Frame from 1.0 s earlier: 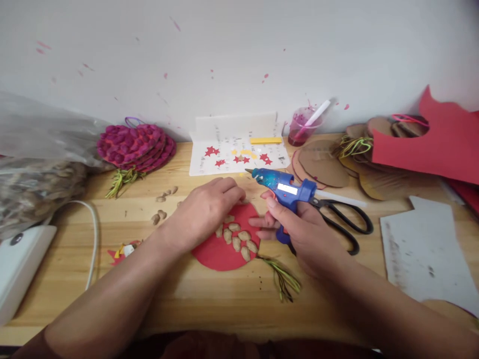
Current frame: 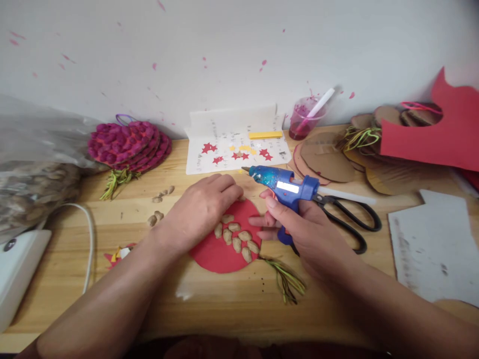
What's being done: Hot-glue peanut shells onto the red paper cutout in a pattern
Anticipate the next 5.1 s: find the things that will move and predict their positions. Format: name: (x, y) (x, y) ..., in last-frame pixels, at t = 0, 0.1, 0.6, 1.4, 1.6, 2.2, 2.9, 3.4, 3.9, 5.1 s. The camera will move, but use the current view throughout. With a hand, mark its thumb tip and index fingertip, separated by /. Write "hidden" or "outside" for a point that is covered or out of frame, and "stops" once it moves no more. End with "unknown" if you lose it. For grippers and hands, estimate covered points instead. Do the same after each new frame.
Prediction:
left hand: (236, 199)/(242, 199) (236, 199)/(242, 200) (223, 186)/(233, 186) (235, 195)/(244, 199) (234, 194)/(244, 200) (232, 192)/(244, 193) (231, 219)/(241, 201) (232, 220)/(241, 200) (237, 221)/(243, 203) (247, 227)/(243, 216)
right hand: (261, 195)/(261, 200) (260, 195)/(261, 199) (260, 196)/(263, 199) (260, 194)/(260, 197) (260, 195)/(260, 197) (259, 195)/(262, 198) (261, 198)/(263, 198) (257, 197)/(262, 200) (256, 197)/(262, 199) (254, 204)/(265, 198)

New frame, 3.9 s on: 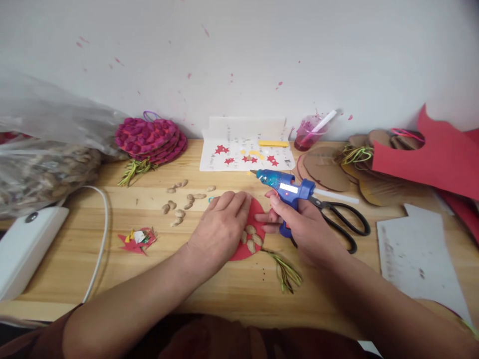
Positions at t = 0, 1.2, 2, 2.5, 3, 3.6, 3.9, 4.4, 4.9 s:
left hand: (243, 215)/(250, 200) (252, 222)/(248, 212) (244, 213)/(248, 198) (246, 214)/(248, 199) (195, 171)/(198, 174) (151, 209)/(159, 205) (150, 191)/(154, 194) (155, 191)/(153, 201) (155, 206)/(163, 203)
right hand: (264, 194)/(268, 198) (262, 200)/(270, 197) (265, 196)/(267, 197) (263, 198)/(267, 197) (262, 200)/(268, 199) (258, 204)/(266, 199) stops

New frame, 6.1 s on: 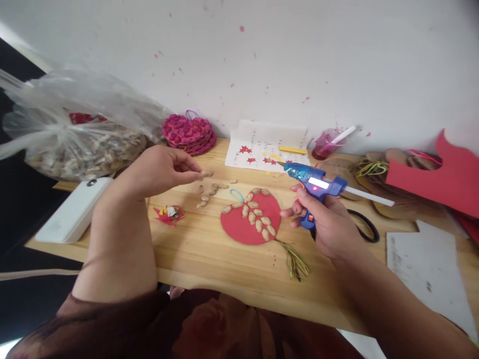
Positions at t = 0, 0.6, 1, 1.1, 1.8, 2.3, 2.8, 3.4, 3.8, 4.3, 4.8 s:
blue hot glue gun: (314, 182) (323, 201) (315, 202) (315, 203) (313, 203) (314, 202) (314, 202) (311, 202) (309, 202) stops
peanut shell: (207, 174) (250, 180) (250, 181) (250, 182) (250, 183) (250, 183) (250, 183) (250, 182) (248, 179) stops
left hand: (204, 176)/(201, 176) (248, 182)/(247, 182) (248, 183)/(247, 182) (248, 183)/(247, 183) (249, 185)/(249, 185) (249, 185)/(248, 184) (248, 184)/(248, 184) (248, 183)/(246, 183) (246, 181)/(246, 181) stops
right hand: (296, 188)/(294, 192) (305, 214)/(297, 231) (299, 213)/(297, 230) (299, 214)/(298, 234) (298, 215)/(300, 235) (298, 214)/(301, 235) (296, 216)/(300, 236) (296, 213)/(301, 235) (295, 215)/(297, 234) (292, 216)/(296, 249) (291, 217)/(297, 249)

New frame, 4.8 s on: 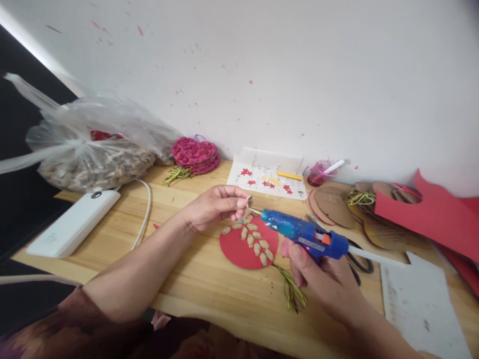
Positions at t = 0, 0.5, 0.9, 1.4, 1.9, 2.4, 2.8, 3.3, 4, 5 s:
blue hot glue gun: (304, 233) (304, 233) (304, 232) (304, 231) (306, 211) (311, 209) (307, 210) stops
peanut shell: (249, 201) (249, 201) (248, 201) (248, 200) (256, 214) hidden hidden hidden hidden hidden
left hand: (248, 204)/(246, 202) (248, 204)/(246, 201) (246, 203)/(246, 201) (247, 204)/(245, 203) (257, 219)/(254, 214) (271, 219)/(264, 222) (274, 218)/(265, 222) (272, 219)/(264, 223) (273, 221)/(265, 222) (270, 219)/(274, 217)
right hand: (288, 244)/(293, 276) (289, 243)/(299, 278) (288, 242)/(298, 277) (287, 243)/(292, 272) (293, 219)/(290, 230) (299, 208)/(294, 219) (297, 208)/(293, 220) stops

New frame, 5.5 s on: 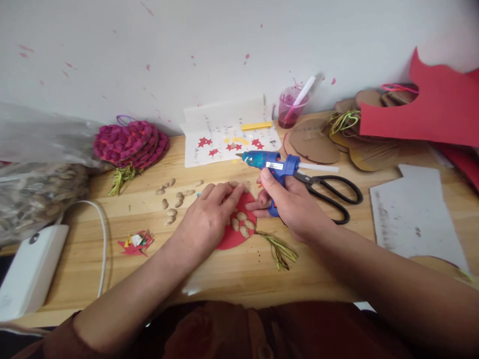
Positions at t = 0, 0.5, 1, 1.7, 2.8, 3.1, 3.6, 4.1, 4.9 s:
blue hot glue gun: (272, 165) (272, 165) (269, 165) (270, 165) (270, 165) (271, 164) (290, 150) (296, 145) (275, 154)
left hand: (231, 205)/(245, 187) (237, 208)/(247, 187) (240, 208)/(246, 188) (239, 209)/(247, 188) (239, 209)/(247, 188) (238, 207)/(247, 187) (246, 216)/(218, 171) (219, 235)/(254, 198) (215, 240)/(236, 207)
right hand: (258, 169)/(261, 183) (256, 169)/(260, 186) (251, 170)/(260, 183) (254, 170)/(260, 182) (257, 169)/(260, 182) (257, 169)/(261, 182) (273, 152)/(275, 166) (280, 149)/(278, 162) (262, 164)/(266, 173)

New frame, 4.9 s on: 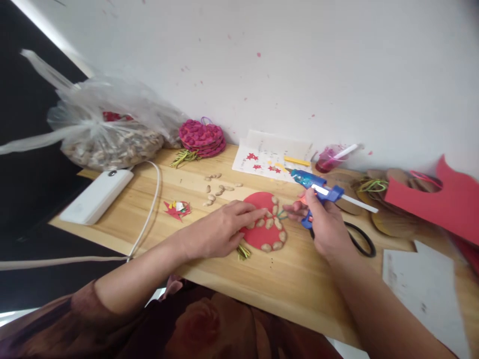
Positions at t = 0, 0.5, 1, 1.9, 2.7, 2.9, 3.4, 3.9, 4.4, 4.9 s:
blue hot glue gun: (316, 186) (316, 188) (318, 189) (316, 190) (326, 192) (335, 194) (325, 197) (318, 193) (312, 197) (319, 196)
peanut shell: hidden hidden hidden (220, 190) (243, 168) (260, 166) (264, 181) (278, 207) (280, 213) (282, 212)
left hand: (245, 231)/(272, 212) (205, 171)/(208, 175) (219, 183)/(218, 186) (215, 185)/(218, 188) (245, 169)/(241, 177) (262, 168)/(255, 178) (266, 182)/(261, 191) (280, 208)/(276, 213) (281, 214)/(280, 221) (283, 214)/(280, 221)
right hand: (306, 189)/(301, 198) (301, 192)/(301, 200) (303, 190)/(301, 197) (302, 192)/(299, 198) (314, 197)/(301, 203) (322, 203)/(306, 209) (313, 202)/(299, 209) (287, 208)/(293, 208) (287, 208)/(290, 208) (289, 209)/(294, 205)

